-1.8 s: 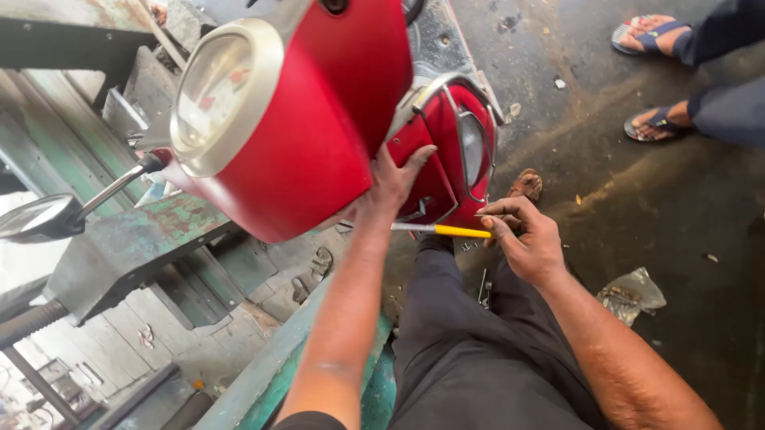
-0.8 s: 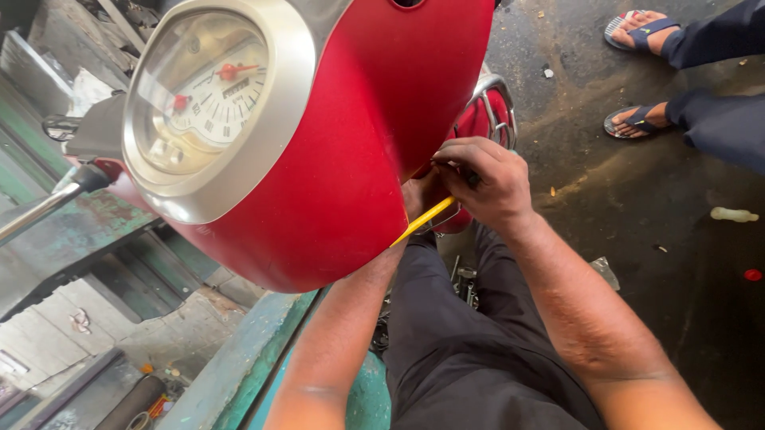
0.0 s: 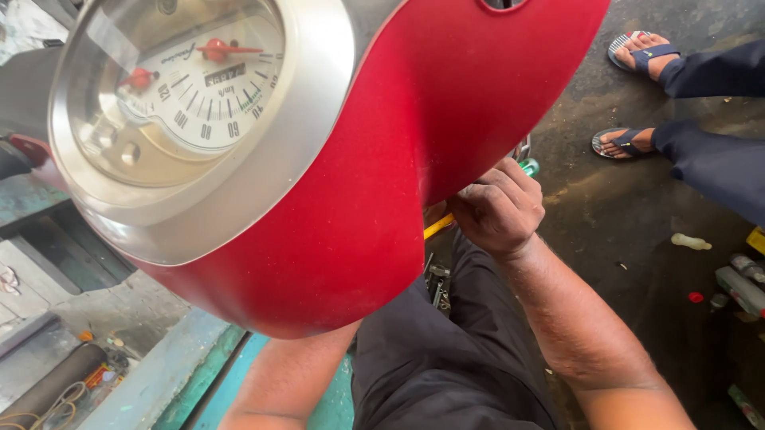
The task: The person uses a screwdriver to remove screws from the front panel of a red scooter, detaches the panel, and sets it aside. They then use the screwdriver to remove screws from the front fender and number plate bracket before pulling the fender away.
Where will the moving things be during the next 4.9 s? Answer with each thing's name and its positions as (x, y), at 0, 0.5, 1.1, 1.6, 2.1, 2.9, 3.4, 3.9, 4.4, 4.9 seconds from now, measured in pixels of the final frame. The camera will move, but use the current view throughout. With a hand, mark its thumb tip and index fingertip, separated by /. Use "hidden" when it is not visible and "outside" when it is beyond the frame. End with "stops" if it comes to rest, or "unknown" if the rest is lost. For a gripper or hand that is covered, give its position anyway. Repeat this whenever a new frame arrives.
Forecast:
yellow screwdriver with green handle: (445, 222) (442, 215) (438, 215) (434, 237) (420, 238) (424, 228) (428, 224) (459, 241) (610, 318) (590, 325)
left hand: (354, 168)/(352, 142) (344, 167)/(341, 144) (329, 170)/(326, 150) (318, 179)/(312, 161) (311, 185)/(302, 170) (320, 190)/(311, 179) (323, 187)/(315, 180) (428, 153)/(415, 146) (445, 149)/(430, 143) (452, 246)/(450, 233)
right hand: (449, 175)/(465, 186) (448, 178)/(451, 179) (442, 177)/(446, 179) (444, 188)/(454, 194) (427, 198)/(436, 202) (429, 188)/(432, 181) (437, 186)/(432, 175) (468, 199)/(477, 191) (572, 341)/(573, 314) (599, 395)/(622, 355)

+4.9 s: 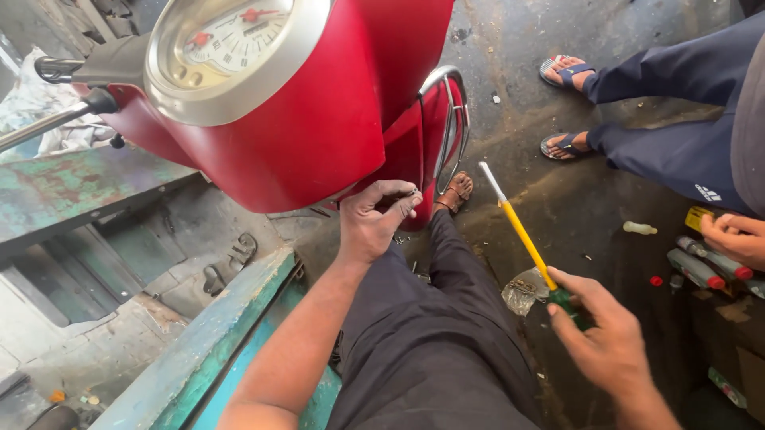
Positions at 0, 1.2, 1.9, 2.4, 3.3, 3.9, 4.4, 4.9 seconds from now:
yellow screwdriver with green handle: (532, 251) (549, 292) (543, 280) (479, 215) (448, 160) (446, 165) (443, 162) (436, 154)
small metal screw: (416, 192) (428, 225) (430, 214) (403, 150) (395, 131) (395, 131) (396, 133) hidden
left hand: (415, 199)/(411, 189) (414, 228)/(421, 216) (424, 217)/(429, 205) (393, 150)/(405, 149) (388, 134)/(400, 127) (386, 134)/(398, 126) (386, 133)/(396, 126) (379, 129)/(395, 124)
right hand: (552, 307)/(559, 266) (600, 340)/(599, 305) (597, 333)/(587, 291) (511, 271)/(508, 232) (485, 216)/(472, 167) (484, 219)/(467, 174) (478, 211)/(464, 168) (477, 206)/(456, 157)

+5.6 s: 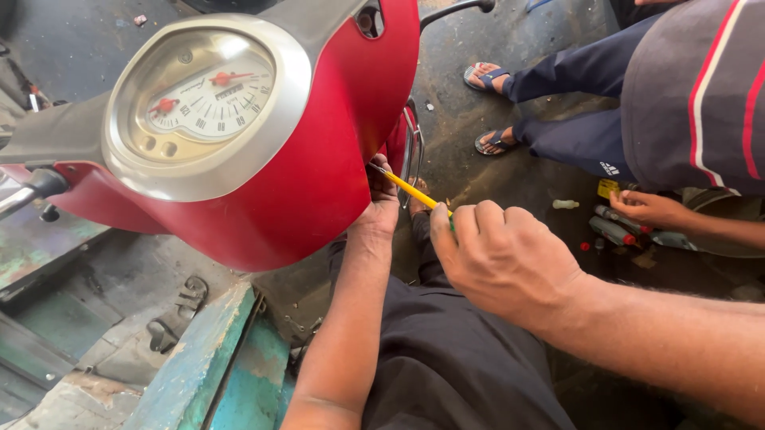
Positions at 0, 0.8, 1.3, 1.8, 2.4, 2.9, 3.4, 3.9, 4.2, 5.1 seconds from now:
right hand: (462, 241)/(451, 203) (456, 236)/(457, 213) (455, 227)/(474, 215) (455, 246)/(445, 210) (463, 237)/(451, 195) (453, 208)/(451, 206) (461, 238)/(456, 207) (461, 239)/(447, 204) (461, 236)/(447, 197) (448, 204)/(446, 205)

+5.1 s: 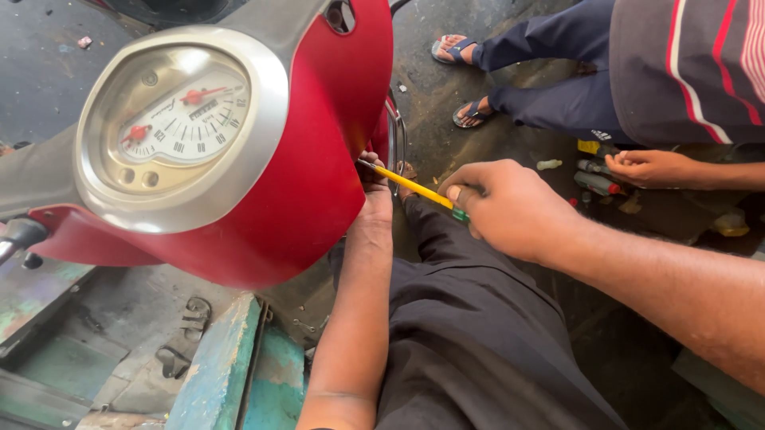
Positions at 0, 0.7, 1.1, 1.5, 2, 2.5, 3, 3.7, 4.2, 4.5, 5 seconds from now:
yellow screwdriver with green handle: (430, 195) (423, 194) (422, 189) (422, 198) (437, 200) (434, 205) (433, 206) (447, 199) (433, 194) (428, 193) (433, 198)
right hand: (446, 190)/(443, 191) (462, 232)/(445, 199) (463, 225)/(444, 193) (447, 215)/(444, 205) (447, 223)/(467, 190) (469, 235)/(457, 203) (450, 217)/(462, 205) (479, 225)/(473, 206) (464, 231)/(458, 199) (453, 214)/(450, 201) (474, 229)/(467, 205)

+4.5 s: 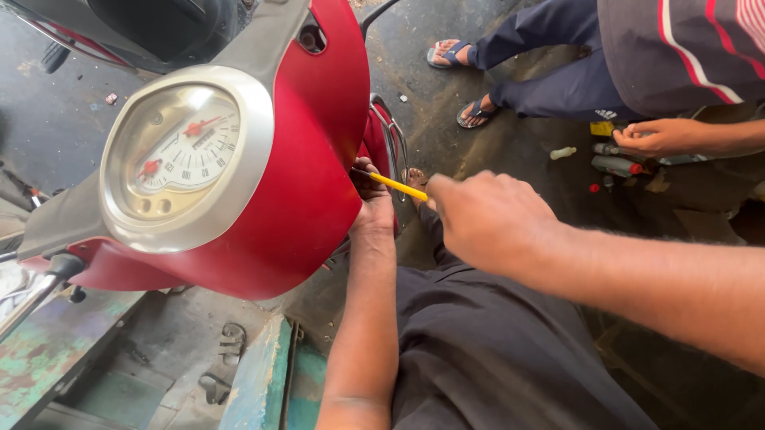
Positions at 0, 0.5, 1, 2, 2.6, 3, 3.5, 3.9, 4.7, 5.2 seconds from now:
yellow screwdriver with green handle: (414, 192) (415, 196) (413, 198) (414, 200) (420, 197) (444, 200) (457, 189) stops
left hand: (339, 167)/(347, 157) (336, 166)/(347, 157) (340, 172)/(346, 158) (337, 169)/(345, 156) (354, 175)/(362, 157) (357, 175)/(362, 166) (366, 173)/(357, 155) (362, 175)/(358, 160) (389, 212)/(366, 201) (372, 186)/(334, 185)
right hand: (438, 210)/(437, 198) (459, 222)/(449, 198) (454, 225)/(441, 197) (458, 225)/(452, 206) (446, 208)/(456, 199) (486, 228)/(467, 196) (473, 205)/(483, 188) (489, 212)/(489, 199) (494, 210)/(492, 201) (497, 204)/(490, 189)

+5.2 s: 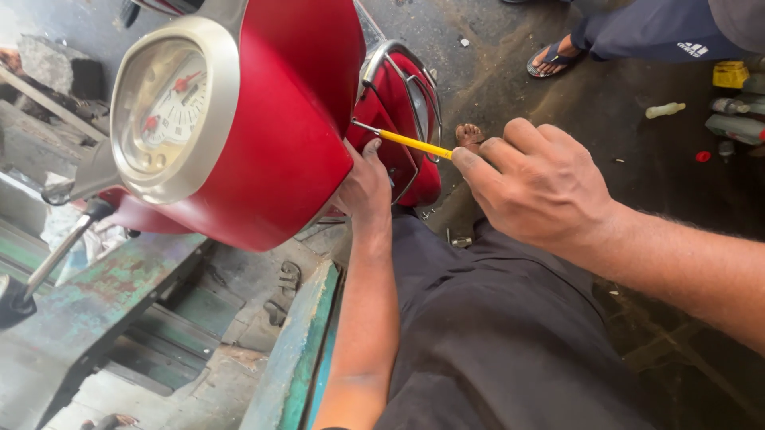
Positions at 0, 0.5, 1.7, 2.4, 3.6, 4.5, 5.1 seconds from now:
yellow screwdriver with green handle: (428, 148) (428, 153) (437, 159) (434, 160) (438, 158) (458, 138) (428, 156)
small metal screw: (353, 121) (355, 135) (354, 149) (351, 153) (365, 137) (389, 109) (351, 127)
left hand: (377, 142)/(337, 138) (371, 140)/(340, 136) (387, 145)/(338, 132) (387, 143)/(340, 130) (381, 147)/(340, 143) (376, 147)/(322, 137) (370, 135)/(327, 131)
right hand: (473, 172)/(465, 154) (477, 181)/(459, 149) (469, 176)/(478, 160) (469, 181)/(467, 157) (479, 185)/(466, 157) (505, 169)/(486, 132) (472, 186)/(461, 154)

